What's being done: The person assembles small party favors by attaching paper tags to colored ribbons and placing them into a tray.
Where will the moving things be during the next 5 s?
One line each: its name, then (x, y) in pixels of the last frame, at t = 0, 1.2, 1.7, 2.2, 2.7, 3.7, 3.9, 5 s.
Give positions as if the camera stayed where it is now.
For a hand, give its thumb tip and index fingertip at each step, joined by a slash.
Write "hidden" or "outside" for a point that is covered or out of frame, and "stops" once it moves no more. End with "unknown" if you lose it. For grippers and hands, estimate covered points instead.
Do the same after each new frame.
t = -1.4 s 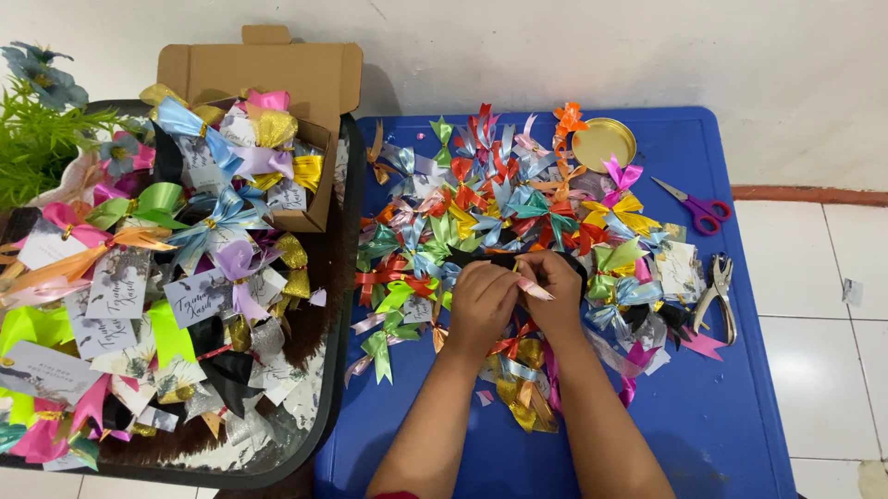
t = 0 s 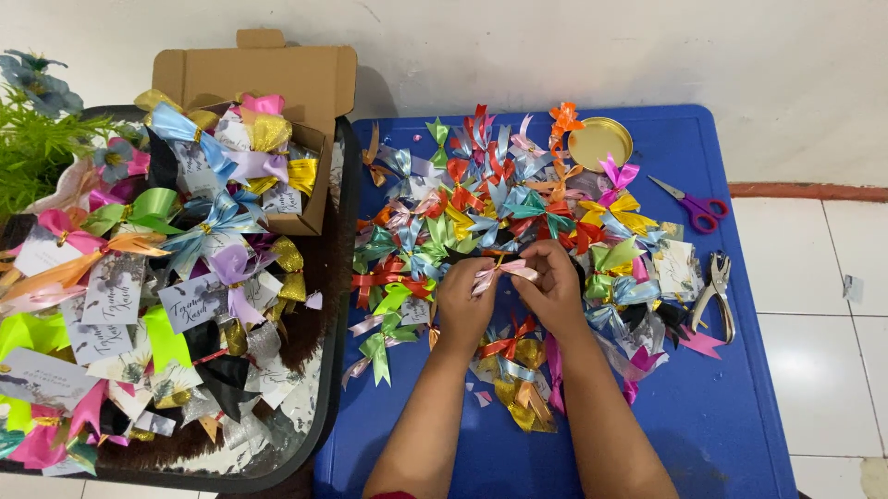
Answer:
right hand: (517, 273)/(523, 255) (507, 275)/(506, 267) (509, 268)/(502, 263) (510, 268)/(501, 270) (507, 275)/(510, 303) (508, 273)/(507, 269) (508, 269)/(507, 267) (507, 274)/(514, 246)

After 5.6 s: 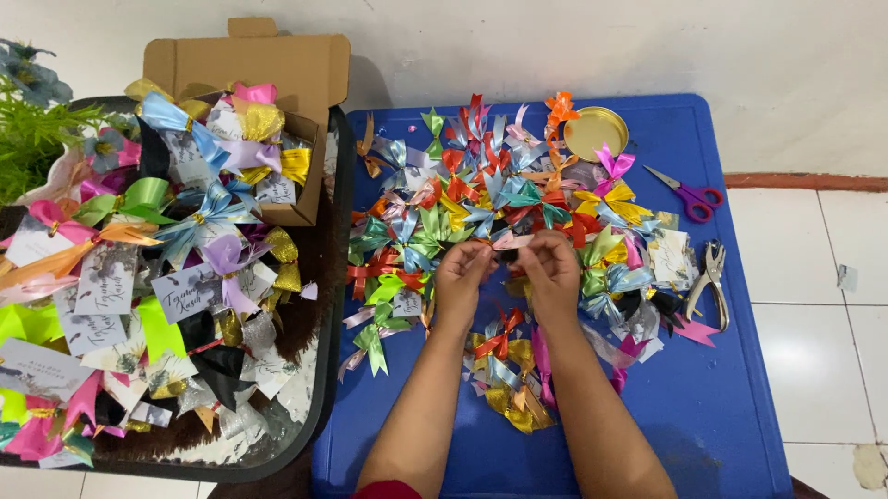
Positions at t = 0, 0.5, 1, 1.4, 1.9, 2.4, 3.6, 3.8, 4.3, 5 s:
pale pink ribbon bow: (505, 244) (499, 240) (498, 240) (496, 247) (499, 253) (494, 251) (505, 264) stops
small white paper tag: hidden hidden hidden (674, 259) (675, 251) (683, 251) (523, 250) (519, 253) (513, 258) (511, 263)
right hand: (525, 248)/(530, 249) (528, 256)/(530, 261) (520, 264)/(533, 270) (539, 280)/(534, 270) (665, 271)/(693, 259) (695, 267)/(702, 265) (534, 262)/(539, 255) (533, 265)/(536, 256) (529, 273)/(531, 261) (531, 271)/(525, 259)

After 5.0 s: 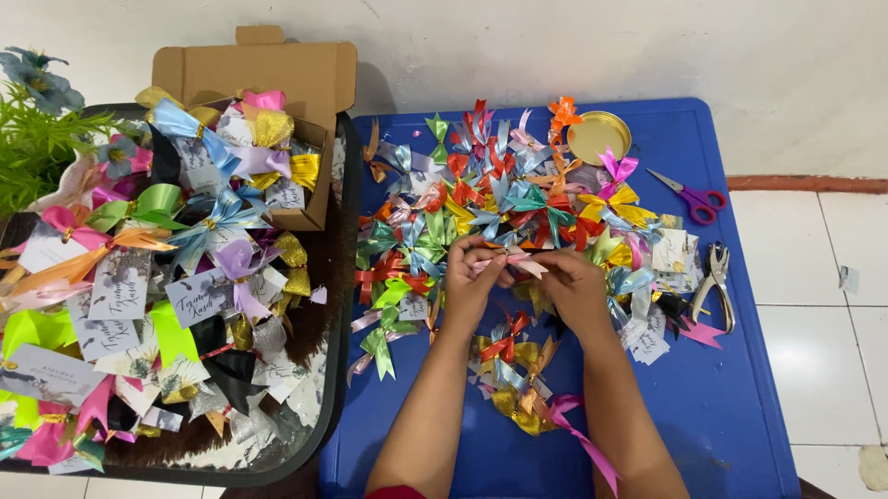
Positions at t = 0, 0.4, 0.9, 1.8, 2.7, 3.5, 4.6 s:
small white paper tag: (519, 265) (514, 275) (507, 283) (517, 286) (528, 288) (526, 288) hidden
left hand: (501, 256)/(483, 241) (497, 255)/(479, 242) (508, 259)/(498, 261) (516, 270)/(510, 256) (518, 276)/(518, 266) (515, 274)/(513, 261) (500, 260)/(496, 252)
right hand: (538, 272)/(532, 260) (530, 278)/(523, 270) (518, 293)/(510, 272) (528, 264)/(525, 261) (526, 270)/(534, 236) (522, 268)/(525, 253) (505, 263)/(508, 262)

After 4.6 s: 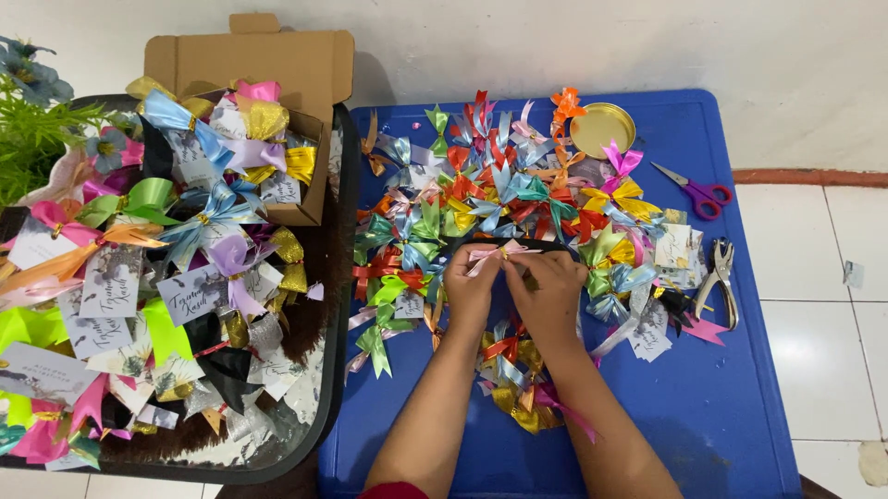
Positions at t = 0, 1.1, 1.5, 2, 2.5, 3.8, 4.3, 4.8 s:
pale pink ribbon bow: (502, 254) (509, 252) (507, 251) (506, 250) (512, 252) (508, 255) (510, 259) (523, 281)
small white paper tag: hidden hidden hidden hidden hidden (514, 279) (517, 285) (520, 310)
left hand: (500, 256)/(496, 249) (506, 259)/(515, 250) (504, 257)/(509, 250) (503, 256)/(503, 252) (505, 260)/(507, 256) (502, 258)/(500, 250) (507, 262)/(504, 253) (517, 286)/(518, 275)
right hand: (505, 260)/(508, 259) (513, 257)/(518, 253) (516, 258)/(516, 251) (511, 258)/(513, 252) (512, 259)/(516, 256) (518, 258)/(518, 257) (519, 263)/(516, 257) (542, 287)/(534, 277)

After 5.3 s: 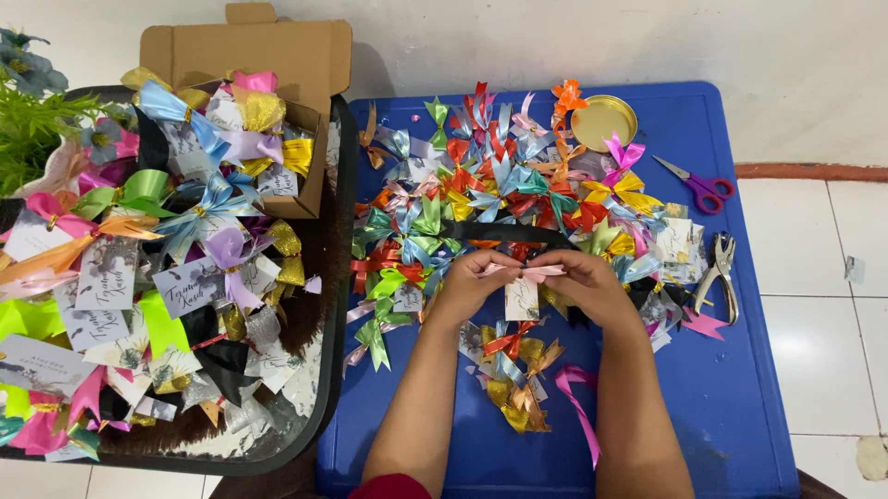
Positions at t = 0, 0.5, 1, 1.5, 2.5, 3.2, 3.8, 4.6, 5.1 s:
pale pink ribbon bow: (523, 272) (521, 267) (518, 263) (517, 264) (513, 265) (524, 255) (519, 254) (506, 251) (511, 251)
small white paper tag: (522, 299) (530, 293) (528, 281) (526, 283) (525, 289) (536, 278) (528, 279) (518, 272) (521, 262)
left hand: (519, 274)/(519, 263) (519, 277)/(517, 267) (517, 276)/(515, 266) (517, 271)/(516, 263) (519, 273)/(513, 260) (519, 267)/(522, 259) (516, 262)/(515, 272) (503, 256)/(495, 248) (507, 259)/(500, 255)
right hand: (545, 281)/(533, 264) (531, 276)/(529, 264) (529, 273)/(528, 262) (523, 270)/(523, 259) (522, 266)/(520, 257) (531, 253)/(538, 243) (525, 253)/(535, 247) (527, 255)/(532, 250) (523, 255)/(524, 251)

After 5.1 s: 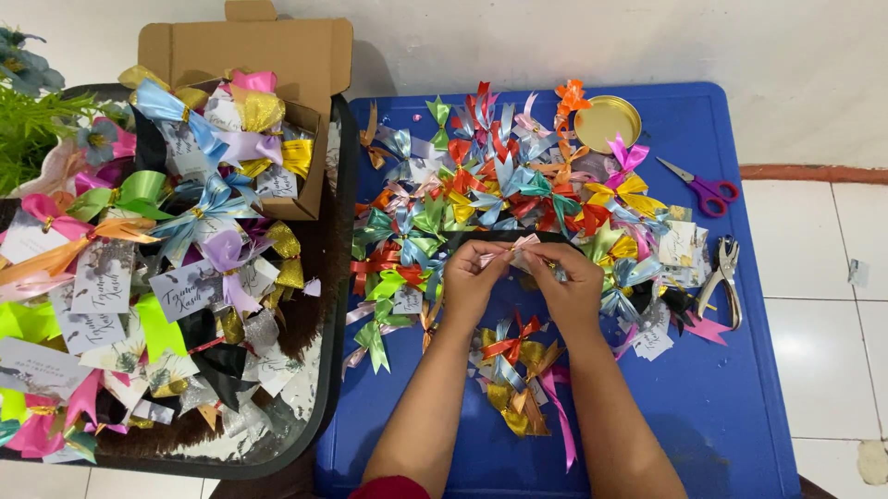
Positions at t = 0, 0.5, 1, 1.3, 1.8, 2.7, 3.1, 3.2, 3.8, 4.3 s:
pale pink ribbon bow: (513, 249) (506, 249) (510, 249) (510, 254) (513, 258) (512, 248) (476, 222) (401, 231) outside (4, 311)
small white paper tag: (523, 261) (516, 258) (516, 260) (517, 265) (525, 277) (529, 264) (484, 257) (420, 271) (30, 279) (35, 356)
left hand: (509, 257)/(502, 253) (503, 253)/(495, 244) (506, 255)/(496, 246) (508, 257)/(497, 244) (514, 262)/(507, 249) (474, 245)/(484, 232) (462, 241)/(478, 238) (470, 251)/(475, 239) (462, 268)/(467, 259) (492, 266)/(495, 263)
right hand: (525, 254)/(526, 250) (514, 262)/(511, 261) (516, 253)/(536, 253) (515, 258)/(521, 244) (519, 263)/(520, 241) (541, 257)/(551, 232) (505, 266)/(528, 269) (443, 283)/(459, 274) (78, 271)/(51, 251) (72, 364)/(58, 342)

